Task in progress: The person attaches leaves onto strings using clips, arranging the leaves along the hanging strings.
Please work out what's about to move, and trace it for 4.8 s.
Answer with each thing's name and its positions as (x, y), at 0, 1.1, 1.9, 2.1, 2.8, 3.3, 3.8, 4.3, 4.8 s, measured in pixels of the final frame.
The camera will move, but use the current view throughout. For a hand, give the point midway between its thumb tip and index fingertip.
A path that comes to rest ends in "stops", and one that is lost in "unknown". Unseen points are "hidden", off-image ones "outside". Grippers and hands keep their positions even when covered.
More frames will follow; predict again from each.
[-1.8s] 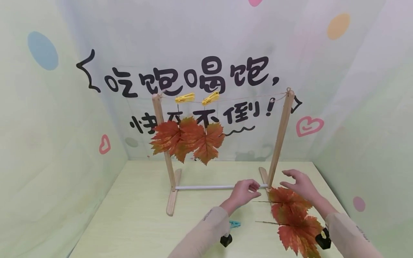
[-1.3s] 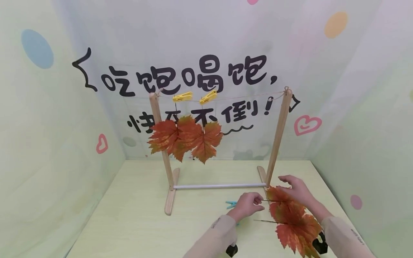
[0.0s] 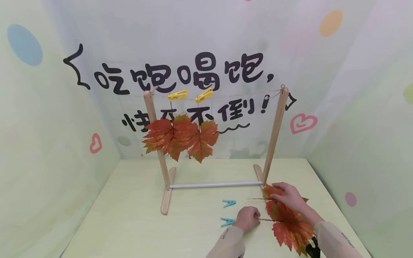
red-orange maple leaf: (292, 230) (289, 228) (269, 207) (260, 202) (225, 187) (213, 186) (202, 188) (194, 191) (192, 193)
left hand: (252, 219) (253, 205) (247, 182) (240, 174) (213, 163) (203, 163) (194, 164) (186, 167) (185, 170)
right hand: (264, 189) (269, 186) (266, 172) (264, 171) (250, 181) (233, 198) (220, 212) (215, 221) (213, 221)

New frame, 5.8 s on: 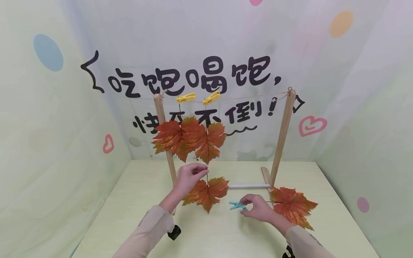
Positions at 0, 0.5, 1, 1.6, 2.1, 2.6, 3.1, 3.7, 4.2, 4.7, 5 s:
red-orange maple leaf: (207, 193) (218, 192) (225, 189) (233, 174) (234, 161) (243, 150) (244, 145) (236, 142) stops
blue clothespin: (241, 206) (257, 191) (266, 174) (271, 152) (268, 138) (267, 129) (262, 121) (256, 109) (251, 99) (244, 94) (243, 93)
left hand: (201, 169) (208, 167) (220, 160) (227, 146) (231, 134) (231, 121) (231, 112) (228, 108) stops
right hand: (233, 207) (245, 192) (255, 175) (261, 154) (259, 140) (258, 130) (254, 120) (248, 107) (246, 96) (242, 89) (242, 89)

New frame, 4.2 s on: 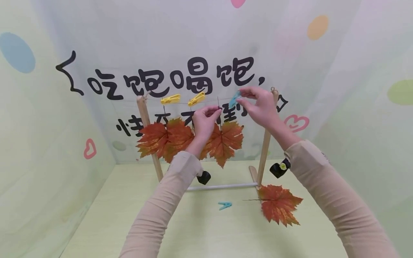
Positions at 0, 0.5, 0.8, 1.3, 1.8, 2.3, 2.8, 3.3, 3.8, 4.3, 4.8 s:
blue clothespin: (235, 100) (229, 94) (228, 94) (225, 94) stops
left hand: (214, 108) (213, 108) (213, 109) (213, 109) (213, 109) (212, 109) (212, 108) (211, 109) (210, 111) (212, 118) (223, 131)
right hand: (230, 96) (227, 90) (227, 90) (224, 89) (221, 91) (221, 91) (221, 91) (223, 90) (229, 91) (238, 96) (251, 114)

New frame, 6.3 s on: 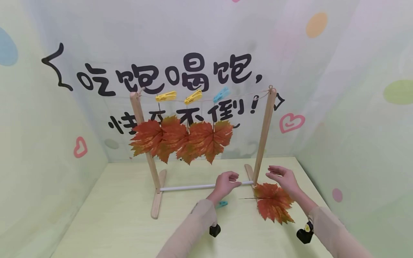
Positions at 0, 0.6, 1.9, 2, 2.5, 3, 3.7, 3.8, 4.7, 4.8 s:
red-orange maple leaf: (274, 201) (274, 201) (267, 200) (264, 202) (257, 197) (230, 192) (184, 195) (179, 195) (178, 205) (177, 205)
left hand: (233, 179) (236, 195) (235, 182) (234, 179) (234, 175) (216, 167) (175, 167) (171, 169) (167, 178) (167, 179)
right hand: (260, 169) (262, 175) (263, 173) (262, 171) (261, 166) (249, 170) (218, 193) (216, 195) (207, 204) (206, 204)

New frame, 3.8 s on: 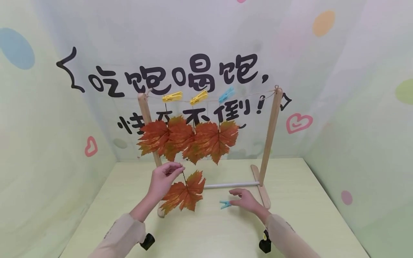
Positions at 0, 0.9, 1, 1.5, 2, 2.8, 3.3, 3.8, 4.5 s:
red-orange maple leaf: (185, 193) (183, 203) (182, 204) (182, 205) (191, 201) (222, 183) (234, 169) (245, 163) (248, 146)
blue clothespin: (226, 204) (225, 202) (224, 203) (228, 202) (238, 194) (260, 165) (272, 127) (275, 114) (265, 96)
left hand: (177, 168) (173, 177) (173, 178) (175, 179) (186, 174) (214, 153) (233, 136) (240, 127) (240, 109)
right hand: (222, 195) (213, 204) (212, 204) (217, 203) (226, 193) (248, 162) (263, 126) (266, 112) (262, 91)

